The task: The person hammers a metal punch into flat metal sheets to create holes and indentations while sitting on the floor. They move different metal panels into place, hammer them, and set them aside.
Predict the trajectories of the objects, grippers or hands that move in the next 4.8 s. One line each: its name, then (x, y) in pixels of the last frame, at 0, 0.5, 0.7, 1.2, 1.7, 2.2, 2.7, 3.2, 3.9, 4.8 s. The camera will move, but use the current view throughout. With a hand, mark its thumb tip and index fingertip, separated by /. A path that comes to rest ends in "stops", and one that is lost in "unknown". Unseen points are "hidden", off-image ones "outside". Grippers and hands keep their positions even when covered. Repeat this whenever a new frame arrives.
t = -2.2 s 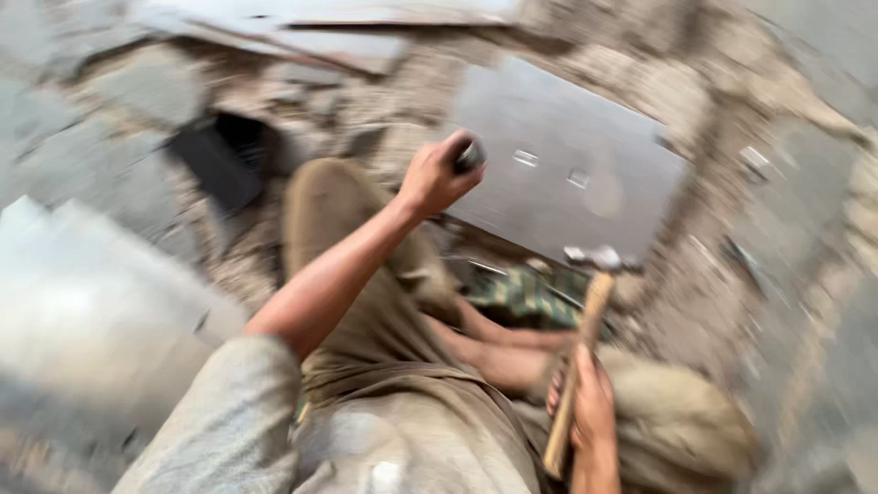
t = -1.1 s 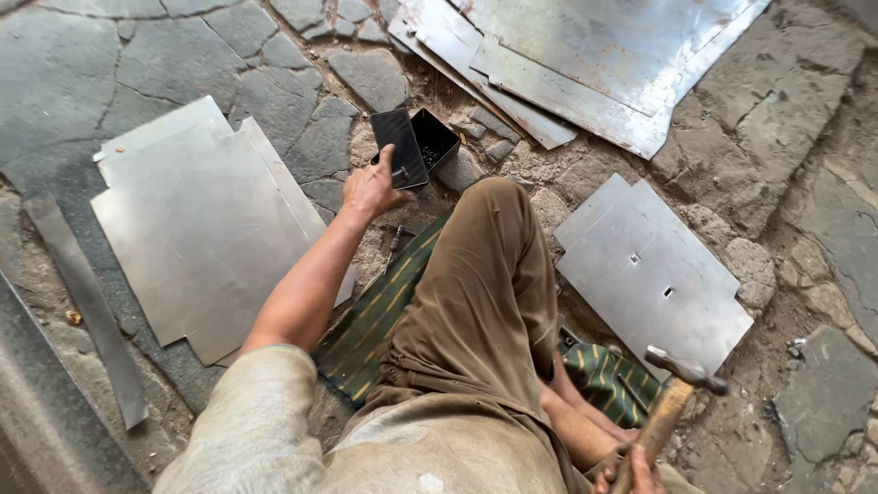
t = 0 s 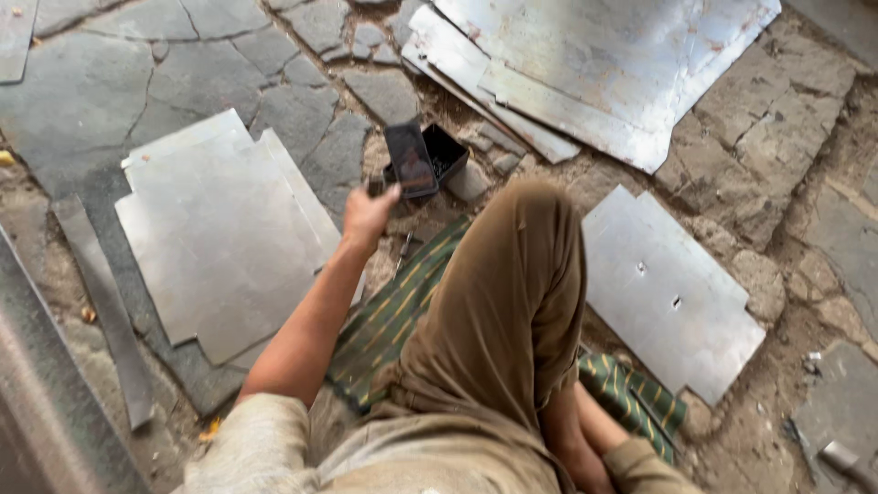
ball-peen hammer with wooden handle: (851, 469) outside outside outside outside outside outside outside outside (648, 430)
notched metal sheet with two holes: (665, 291) (665, 291) (665, 291) (665, 291) (740, 314) (649, 307) (662, 319) stops
short steel punch: (376, 187) (428, 200) (531, 167) (553, 217) (715, 254) (559, 238) (541, 255) (494, 278) (552, 241) (612, 316)
left hand: (398, 185)/(390, 189) (449, 197)/(443, 204) (557, 178)/(541, 174) (543, 225)/(539, 223) (718, 283)/(698, 282) (565, 256)/(549, 246) (537, 262)/(541, 248) (502, 260)/(495, 253) (557, 253)/(557, 245) (622, 321)/(623, 312)
right hand: (528, 256)/(515, 254) (597, 384)/(586, 382) outside outside outside outside outside outside outside (624, 433)/(621, 433)

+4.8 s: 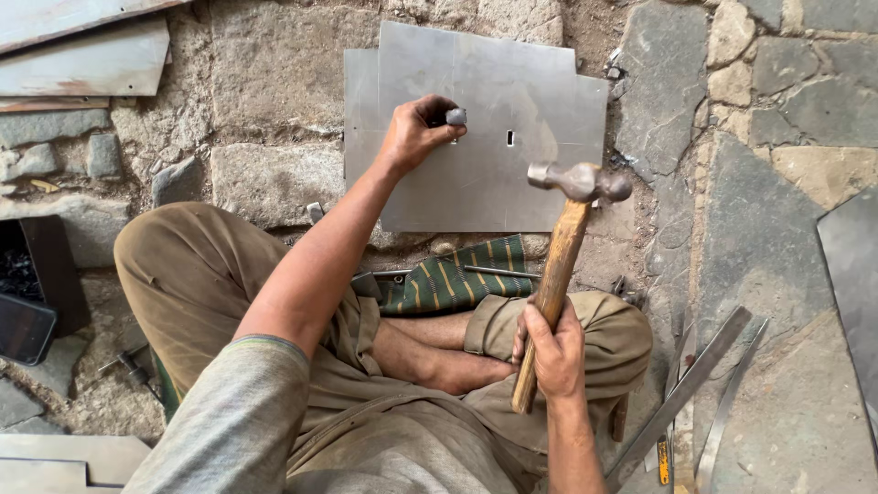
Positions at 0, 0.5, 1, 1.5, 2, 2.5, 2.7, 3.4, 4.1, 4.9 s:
ball-peen hammer with wooden handle: (556, 274) (532, 247) (523, 203) (612, 331) (638, 360) (633, 348) (629, 353) (488, 303) stops
notched metal sheet with two holes: (480, 134) (480, 134) (480, 134) (480, 134) (548, 84) (501, 25) (448, 96) (435, 82) stops
short steel punch: (454, 121) (456, 117) (459, 126) (473, 177) (469, 253) stops
left hand: (463, 131)/(458, 113) (464, 129)/(460, 112) (465, 139)/(464, 121) (483, 205)/(481, 180) (491, 152)/(481, 140) outside outside (405, 115)/(398, 94) (398, 108)/(403, 97) (409, 77)/(404, 75)
right hand: (533, 311)/(533, 303) (534, 270)/(515, 271) (518, 231)/(513, 250) (605, 347)/(579, 352) (626, 358)/(598, 359) (623, 354)/(594, 363) (617, 359)/(596, 368) (500, 210)/(513, 219) (488, 87)/(490, 87) (471, 325)/(513, 302)

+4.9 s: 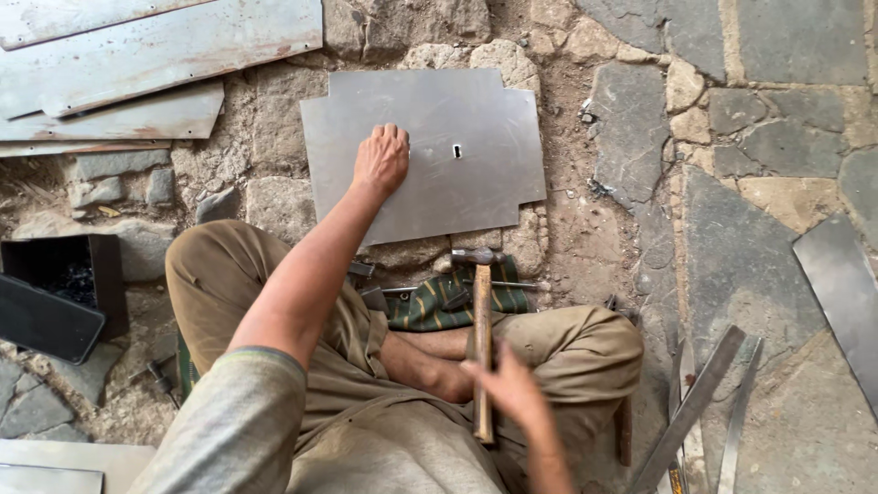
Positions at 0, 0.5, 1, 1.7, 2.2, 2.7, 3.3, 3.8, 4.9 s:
ball-peen hammer with wooden handle: (483, 336) (486, 328) (496, 331) (436, 192) (444, 198) (451, 186) (432, 202) (504, 180) (412, 147)
notched metal sheet with two holes: (428, 154) (428, 154) (428, 154) (428, 154) (428, 154) (428, 154) (428, 154) (417, 138) (359, 142)
left hand: (404, 147)/(399, 145) (406, 146)/(403, 140) (440, 195)/(420, 170) (403, 216)/(364, 140) (407, 217)/(366, 139) (410, 218)/(369, 141) (412, 216)/(370, 138) (317, 160)/(290, 160) (408, 199)/(343, 138)
right hand: (469, 361)/(507, 339) (475, 331)/(477, 319) (478, 322)/(485, 314) (460, 218)/(468, 229) (461, 225)/(467, 221) (471, 215)/(479, 224) (443, 223)/(466, 229) (513, 195)/(511, 194) (426, 166)/(447, 165)

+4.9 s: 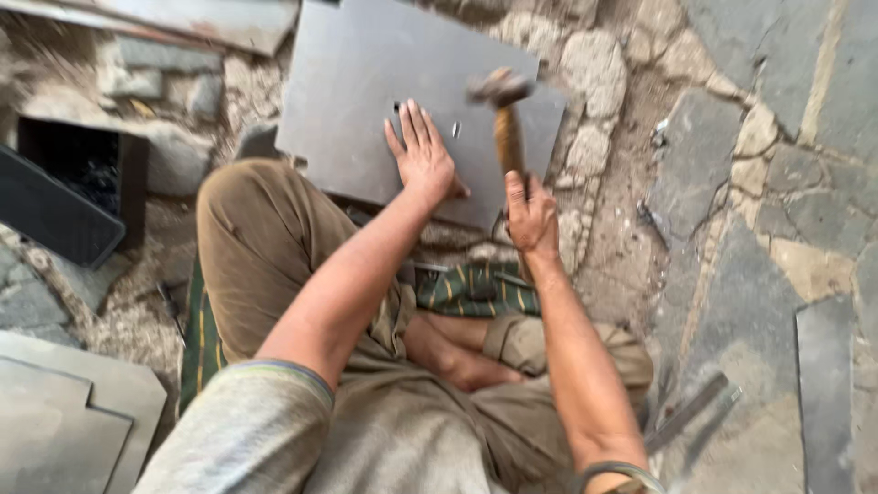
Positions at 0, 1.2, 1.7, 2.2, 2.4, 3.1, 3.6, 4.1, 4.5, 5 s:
ball-peen hammer with wooden handle: (512, 158) (501, 165) (583, 330) (550, 481) (550, 481) (550, 481) (550, 481) (550, 481) (550, 481) (577, 356)
notched metal sheet with two holes: (423, 115) (425, 113) (457, 85) (531, 228) (513, 289) (750, 221) stops
notched metal sheet with scribed lines: (52, 432) (52, 432) (52, 432) (52, 432) (52, 432) (52, 432) (52, 432) (80, 471) outside (156, 276)
left hand: (465, 195)/(420, 112) (469, 196)/(422, 116) (442, 151)/(445, 137) (559, 252)/(578, 242) (619, 327)/(622, 317) (329, 257)/(319, 231) (150, 379)/(105, 436) (146, 397)/(84, 465) outside outside
right hand: (509, 176)/(517, 176) (496, 180)/(503, 188) (583, 281)/(614, 270) (592, 362)/(618, 348) (552, 394)/(562, 384) (619, 265)/(607, 271) (466, 227)/(472, 232) (465, 234)/(476, 233) (486, 234)/(502, 226) (560, 284)/(593, 265)

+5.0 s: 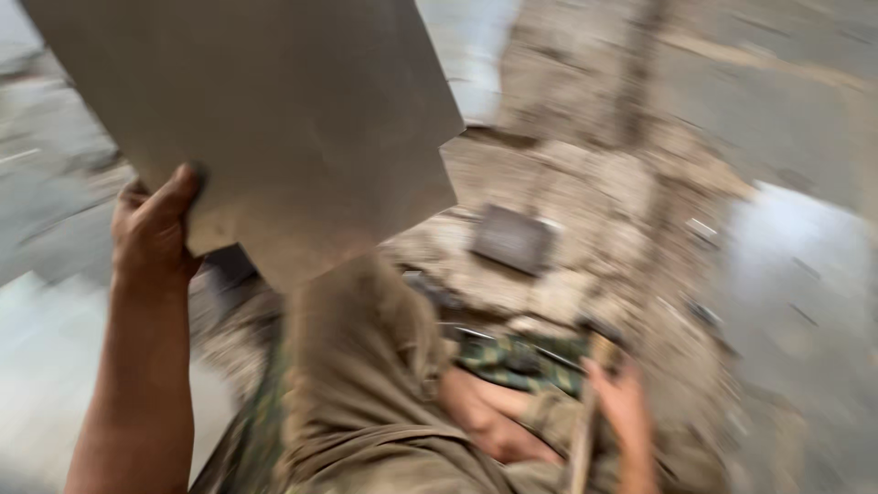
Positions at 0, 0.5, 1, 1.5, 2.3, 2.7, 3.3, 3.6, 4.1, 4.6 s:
ball-peen hammer with wooden handle: (590, 405) (615, 432) (592, 274) (570, 269) (568, 283) (576, 288) (564, 300) (554, 271) (547, 269) (535, 266)
notched metal sheet with scribed lines: (274, 117) (512, 179) (494, 197) (496, 202) (503, 207) (509, 206) (554, 216) stops
left hand: (185, 175)/(195, 160) (444, 215)/(423, 216) (452, 230)/(419, 218) (455, 227)/(421, 216) (461, 220)/(429, 207) (471, 219)/(435, 206) (521, 251)/(496, 233) (521, 252)/(496, 236) (522, 252)/(496, 235) (517, 246)/(504, 232)
right hand: (589, 358)/(629, 349) (623, 393)/(604, 401) (600, 302)/(615, 283) (573, 299)/(587, 283) (572, 314)/(590, 292) (575, 326)/(590, 306) (570, 331)/(584, 306) (559, 305)/(574, 283) (547, 302)/(561, 281) (535, 297)/(552, 273)

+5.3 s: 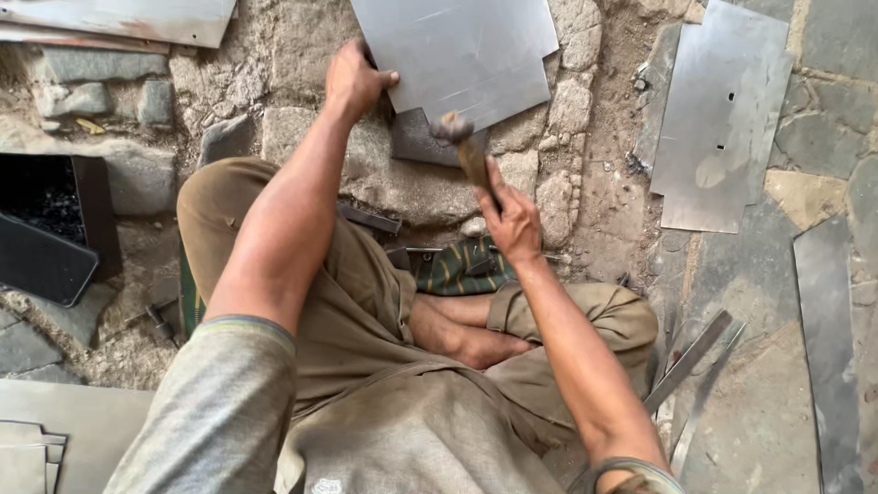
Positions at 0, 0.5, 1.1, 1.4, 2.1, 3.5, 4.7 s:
ball-peen hammer with wooden handle: (476, 172) (475, 179) (538, 265) (526, 263) (504, 251) (548, 245) (552, 286)
notched metal sheet with scribed lines: (457, 52) (457, 58) (454, 89) stops
steel chisel punch: hidden hidden hidden hidden hidden (423, 101) (313, 74)
left hand: (395, 84)/(371, 57) (392, 82)/(367, 56) (381, 169)/(382, 153) (403, 347)/(394, 333) (246, 191)/(236, 179) (436, 117)/(422, 92) (334, 82)/(327, 78)
right hand: (480, 190)/(495, 156) (478, 202)/(492, 168) (534, 241)/(528, 239) (523, 243)/(520, 238) (499, 240)/(498, 234) (538, 242)/(540, 227) (554, 273)/(544, 266)

